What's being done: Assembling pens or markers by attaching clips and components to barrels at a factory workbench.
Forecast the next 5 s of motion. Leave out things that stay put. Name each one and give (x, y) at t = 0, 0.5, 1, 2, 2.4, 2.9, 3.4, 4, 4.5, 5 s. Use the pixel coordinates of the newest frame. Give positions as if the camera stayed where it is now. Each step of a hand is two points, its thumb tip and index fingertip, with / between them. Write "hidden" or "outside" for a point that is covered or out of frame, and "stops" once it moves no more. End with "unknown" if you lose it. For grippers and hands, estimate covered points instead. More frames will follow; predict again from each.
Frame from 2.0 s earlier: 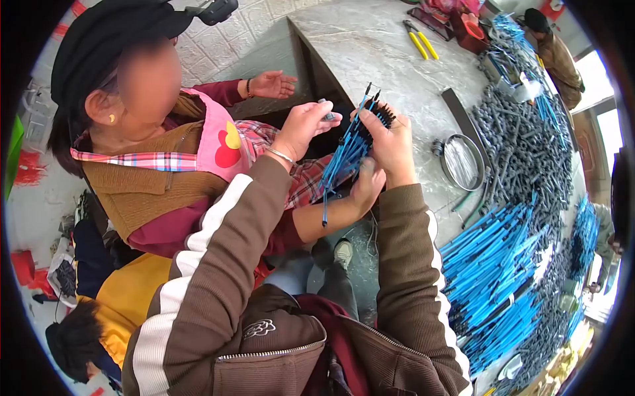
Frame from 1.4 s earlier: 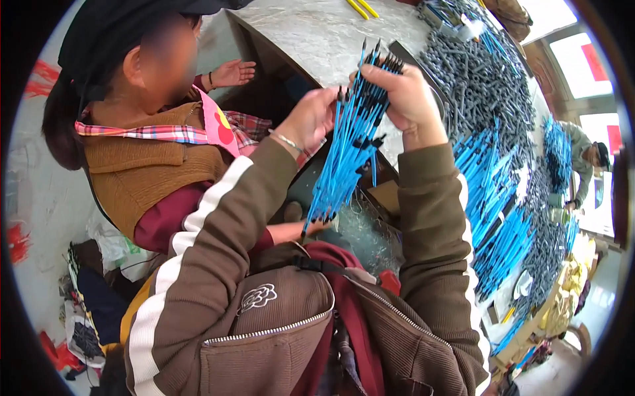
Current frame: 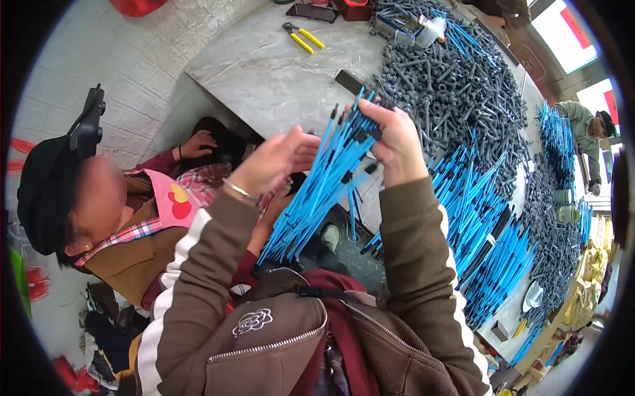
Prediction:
bundle of blue rods with black tips: (322, 183) (302, 184) (320, 186) (279, 193) (280, 194) (284, 152) (316, 151) (323, 162) (313, 161) (311, 159)
left hand: (298, 123)/(323, 143) (270, 137)/(314, 154) (317, 131)/(352, 151) (264, 159)/(286, 161) (266, 157)/(289, 161) (264, 113)/(288, 120) (295, 112)/(321, 110) (314, 137)/(329, 139) (305, 133)/(325, 132) (317, 155)/(327, 146)
right hand: (362, 102)/(356, 101) (330, 93)/(323, 94) (332, 99)/(325, 102) (292, 110)/(289, 109) (286, 114)/(289, 112) (326, 100)/(312, 109) (359, 126)/(361, 119) (329, 110)/(329, 107) (333, 130)/(318, 127) (329, 169)/(318, 153)

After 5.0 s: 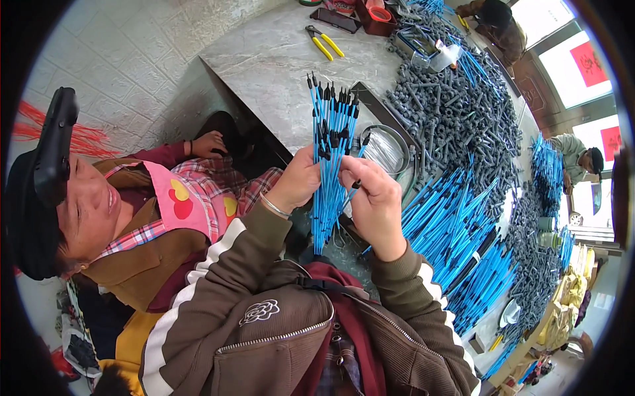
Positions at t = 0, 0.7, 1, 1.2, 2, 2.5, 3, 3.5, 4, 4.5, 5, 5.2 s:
bundle of blue rods with black tips: (330, 163) (339, 184) (308, 178) (335, 182) (346, 237) (346, 224) (350, 206) (340, 156) (369, 178) (383, 176) (382, 167) (384, 165)
left hand: (338, 161)/(346, 153) (353, 191)/(356, 187) (324, 167)/(326, 168) (343, 182)/(346, 178) (337, 247)/(354, 237) (353, 238)/(355, 233) (362, 210)/(363, 207) (351, 141)/(353, 142) (381, 159)/(386, 157) (392, 159)/(400, 162) (398, 160)/(398, 163) (398, 155)/(399, 157)
right hand: (351, 175)/(344, 159) (395, 140)/(398, 142) (474, 153)/(470, 152) (434, 128)/(430, 121) (408, 188)/(412, 187) (465, 158)/(461, 147) (411, 178)/(412, 172) (408, 171)/(407, 165) (421, 139)/(419, 134) (430, 113)/(434, 117) (434, 116)/(439, 123) (421, 112)/(427, 115)

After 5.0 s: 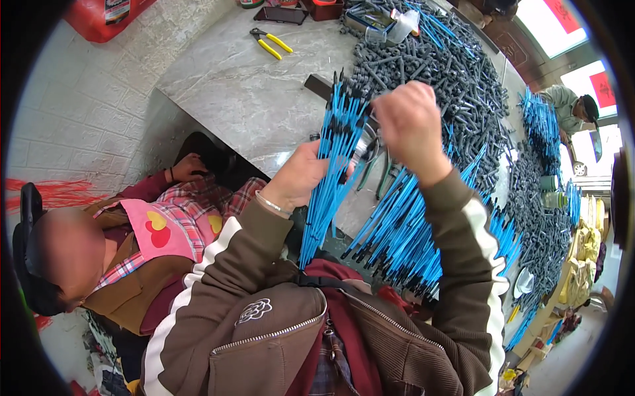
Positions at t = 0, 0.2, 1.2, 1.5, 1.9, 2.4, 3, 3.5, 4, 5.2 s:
bundle of blue rods with black tips: (329, 168) (330, 166) (301, 176) (292, 155) (249, 130) (240, 100) (260, 71) (275, 66) (266, 75) (266, 75)
hinged blue rod with black joints: hidden hidden hidden hidden hidden (315, 72) (332, 54) (334, 41) (310, 41) (295, 22)
left hand: (348, 156)/(352, 158) (346, 151)/(351, 151) (307, 146)/(317, 143) (297, 130)/(313, 130) (256, 111)/(273, 107) (253, 85)/(268, 83) (276, 54)/(286, 56) (266, 60)/(266, 57) (291, 29)/(258, 14) (303, 63)/(298, 51)
right hand: (378, 98)/(386, 104) (360, 97)/(370, 99) (313, 91)/(319, 92) (314, 77)/(319, 79) (309, 49)/(310, 57) (317, 80)/(326, 85) (331, 57)/(336, 58) (332, 39)/(341, 53) (303, 41)/(316, 50) (287, 26)/(297, 25)

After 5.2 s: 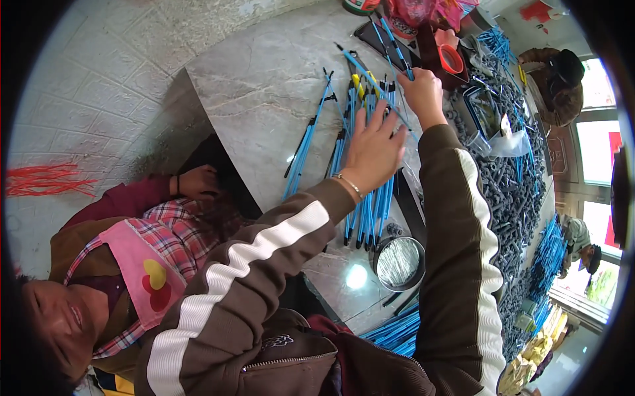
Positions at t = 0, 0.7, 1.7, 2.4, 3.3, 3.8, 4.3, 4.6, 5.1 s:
bundle of blue rods with black tips: (365, 173) (365, 173) (365, 173) (365, 173) (310, 204) (303, 204) (305, 212) (320, 216) (308, 210)
hinged blue rod with black joints: (409, 75) (471, 105) (306, 221) (297, 203) hidden hidden hidden hidden hidden
left hand: (399, 149)/(401, 129) (381, 116)/(382, 107) (298, 174)/(301, 169) (288, 164)/(301, 169) (321, 179)/(328, 162) (297, 171)/(307, 162) (306, 171)/(320, 164) (304, 169)/(336, 176) (305, 178)/(316, 175)
right hand: (398, 76)/(407, 77) (454, 106)/(455, 106) (332, 219)/(339, 216) (421, 99)/(425, 108) (356, 190)/(358, 188) (438, 126)/(443, 131) (354, 199)/(354, 200) (377, 143)/(388, 142) (482, 191)/(465, 187)

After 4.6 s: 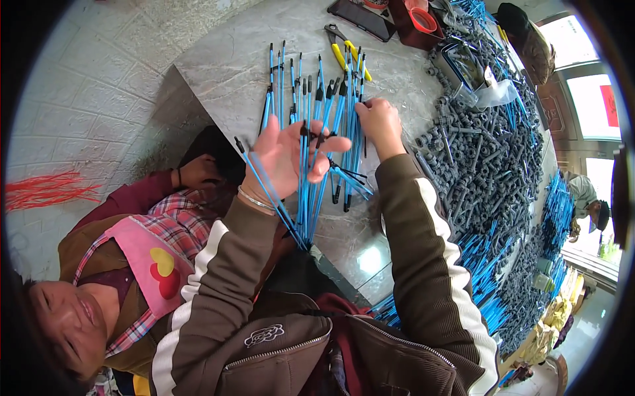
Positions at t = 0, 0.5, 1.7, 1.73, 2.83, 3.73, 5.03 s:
bundle of blue rods with black tips: (312, 163) (300, 162) (305, 169) (304, 170) (278, 268) (239, 247) (248, 318)
left hand: (291, 121)/(322, 124) (293, 130)/(304, 128) (298, 123)/(315, 125) (298, 123)/(317, 127) (288, 242)/(297, 231) (223, 195)/(237, 182) (255, 284)/(263, 266)
right hand: (363, 103)/(375, 102) (462, 108)/(445, 108) (388, 159)/(374, 156) (369, 167)/(360, 163) (293, 95)/(294, 98) (299, 215)/(292, 209) (539, 263)/(538, 233)

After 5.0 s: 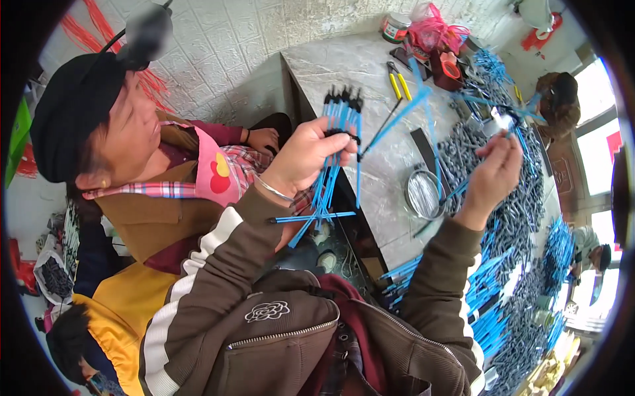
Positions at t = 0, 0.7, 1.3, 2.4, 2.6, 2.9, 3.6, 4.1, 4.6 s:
bundle of blue rods with black tips: (332, 153) (352, 238) (362, 250) (364, 248) (374, 240) (380, 238) (372, 243) (365, 245) (366, 245)
thin metal wire: hidden hidden hidden hidden hidden hidden (414, 247) (411, 240) (400, 250)
left hand: (345, 136)/(352, 129) (367, 237)/(377, 225) (375, 248)/(380, 243) (374, 252)/(380, 254) (382, 243)/(388, 243) (385, 240)/(391, 239) (379, 250)/(387, 249) (373, 251)/(381, 249) (376, 245)/(383, 245)
right hand: (507, 139)/(501, 130) (380, 239)/(375, 228) (411, 261)/(416, 260) (413, 227)/(406, 214) (438, 202)/(439, 195) (424, 194)/(424, 196) (424, 247)/(422, 245) (410, 260)/(413, 257) (402, 263)/(406, 255)

